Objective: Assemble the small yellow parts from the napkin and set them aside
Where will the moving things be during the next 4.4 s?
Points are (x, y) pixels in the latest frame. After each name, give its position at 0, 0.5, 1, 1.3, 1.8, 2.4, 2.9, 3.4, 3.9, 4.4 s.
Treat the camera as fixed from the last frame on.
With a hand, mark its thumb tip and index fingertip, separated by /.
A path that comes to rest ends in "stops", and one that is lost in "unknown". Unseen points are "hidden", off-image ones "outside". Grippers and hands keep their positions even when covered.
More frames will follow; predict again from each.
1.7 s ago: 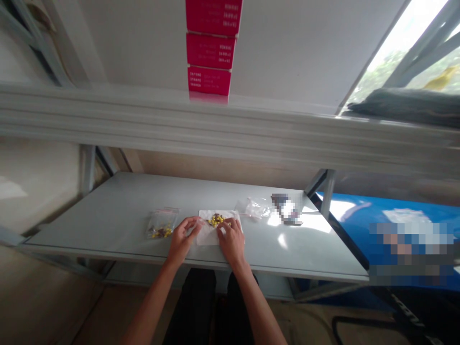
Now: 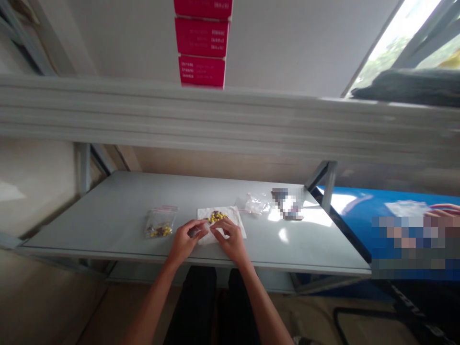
small clear zip bag: (203, 236) (195, 233) (205, 239) (203, 240) (206, 248) (206, 251) (207, 248) stops
left hand: (208, 231)/(208, 223) (196, 222)/(193, 218) (209, 233)/(208, 226) (205, 228)/(205, 224) (208, 231)/(208, 234) stops
right hand: (215, 229)/(211, 230) (217, 229)/(211, 229) (213, 230)/(207, 231) (216, 229)/(212, 230) (212, 232)/(210, 232) (211, 233)/(210, 238) (212, 231)/(211, 237) (213, 231)/(214, 239) (215, 229)/(214, 235) (214, 230)/(215, 240)

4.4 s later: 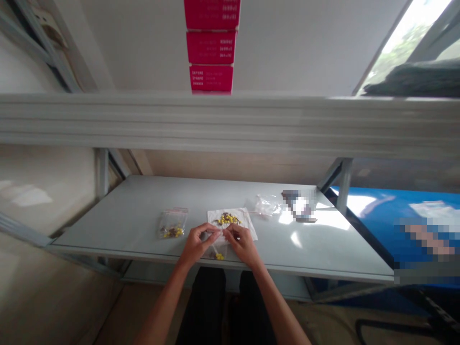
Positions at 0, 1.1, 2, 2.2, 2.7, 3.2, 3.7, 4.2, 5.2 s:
small clear zip bag: (218, 245) (220, 247) (174, 222) (172, 218) stops
small clear zip bag: hidden hidden hidden (265, 205) (220, 220) (203, 229) (211, 229) (207, 233) (210, 235)
left hand: (219, 232)/(220, 234) (218, 230)/(220, 235) (191, 227)/(187, 214) (185, 226)/(184, 212) (215, 220)/(213, 211) (207, 223)/(208, 216) (213, 226)/(214, 218) stops
right hand: (224, 229)/(226, 240) (223, 230)/(225, 241) (243, 220)/(239, 221) (260, 216)/(256, 206) (233, 215)/(229, 217) (225, 225)/(220, 222) (221, 225)/(217, 225) (227, 223)/(219, 215) (218, 226)/(216, 227)

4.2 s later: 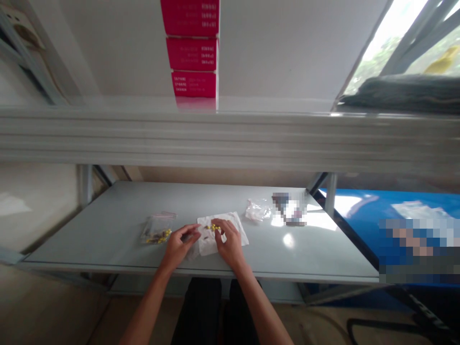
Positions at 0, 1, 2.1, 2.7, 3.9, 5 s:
right hand: (216, 231)/(207, 222) (207, 234)/(205, 235) (237, 240)/(230, 234) (225, 227)/(220, 229) (212, 233)/(206, 227) (216, 228)/(209, 227)

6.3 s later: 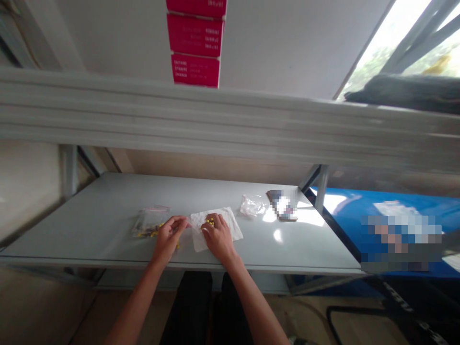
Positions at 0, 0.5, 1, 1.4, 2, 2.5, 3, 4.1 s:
small clear zip bag: (183, 237) (186, 237) (187, 238) (192, 239) (211, 258) (202, 246) (204, 252) (203, 253)
left hand: (187, 222)/(186, 221) (190, 224)/(190, 223) (191, 225)/(190, 226) (191, 226)/(193, 228) (191, 225)/(197, 226) (202, 225)/(202, 230) (204, 232)/(204, 235) (204, 234)/(204, 238)
right hand: (205, 229)/(200, 229) (205, 228)/(201, 229) (202, 230)/(199, 227) (203, 229)/(201, 230) (211, 247)/(208, 255) (210, 229)/(210, 234) (207, 233)/(207, 239) (208, 234)/(207, 240)

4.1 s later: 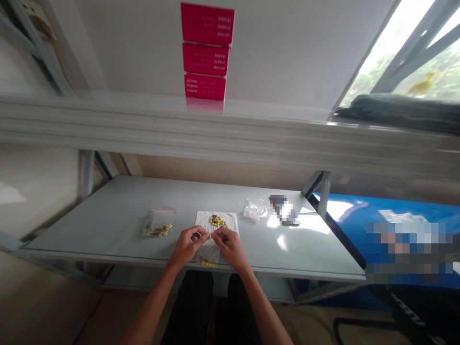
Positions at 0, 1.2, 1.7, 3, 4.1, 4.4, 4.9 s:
small clear zip bag: (208, 252) (207, 251) (207, 251) (173, 226) (162, 223) stops
small clear zip bag: hidden hidden hidden hidden (251, 212) (207, 225) (201, 233)
left hand: (209, 234)/(209, 238) (210, 235)/(209, 239) (209, 233)/(210, 239) (174, 212)/(174, 208) (176, 222)/(174, 209) (204, 227)/(203, 221) (204, 226)/(205, 219)
right hand: (213, 234)/(212, 240) (213, 235)/(212, 241) (213, 234)/(212, 239) (219, 229)/(209, 234) (251, 213)/(246, 210) (216, 222)/(212, 219) (229, 225)/(224, 226)

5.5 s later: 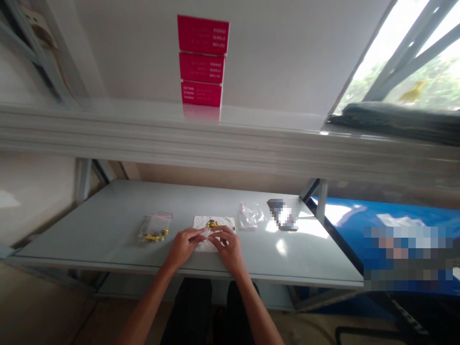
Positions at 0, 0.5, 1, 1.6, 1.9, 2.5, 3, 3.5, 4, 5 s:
small clear zip bag: (203, 240) (194, 233) (196, 233) (197, 237) (199, 237) (194, 236) (195, 237) (201, 239) (201, 239) (196, 238)
left hand: (205, 236)/(208, 229) (195, 227)/(197, 221) (198, 228)/(200, 222) (202, 230)/(203, 230) (204, 232)/(205, 229) (196, 225)/(197, 223) (199, 228)/(200, 231) (203, 232)/(205, 234) (203, 231)/(204, 229) (200, 228)/(202, 232)
right hand: (210, 237)/(207, 237) (233, 236)/(228, 222) (235, 227)/(228, 223) (231, 229)/(225, 229) (221, 230)/(217, 230) (226, 227)/(221, 225) (223, 230)/(219, 232) (209, 237)/(207, 239) (210, 236)/(204, 233) (218, 233)/(213, 234)

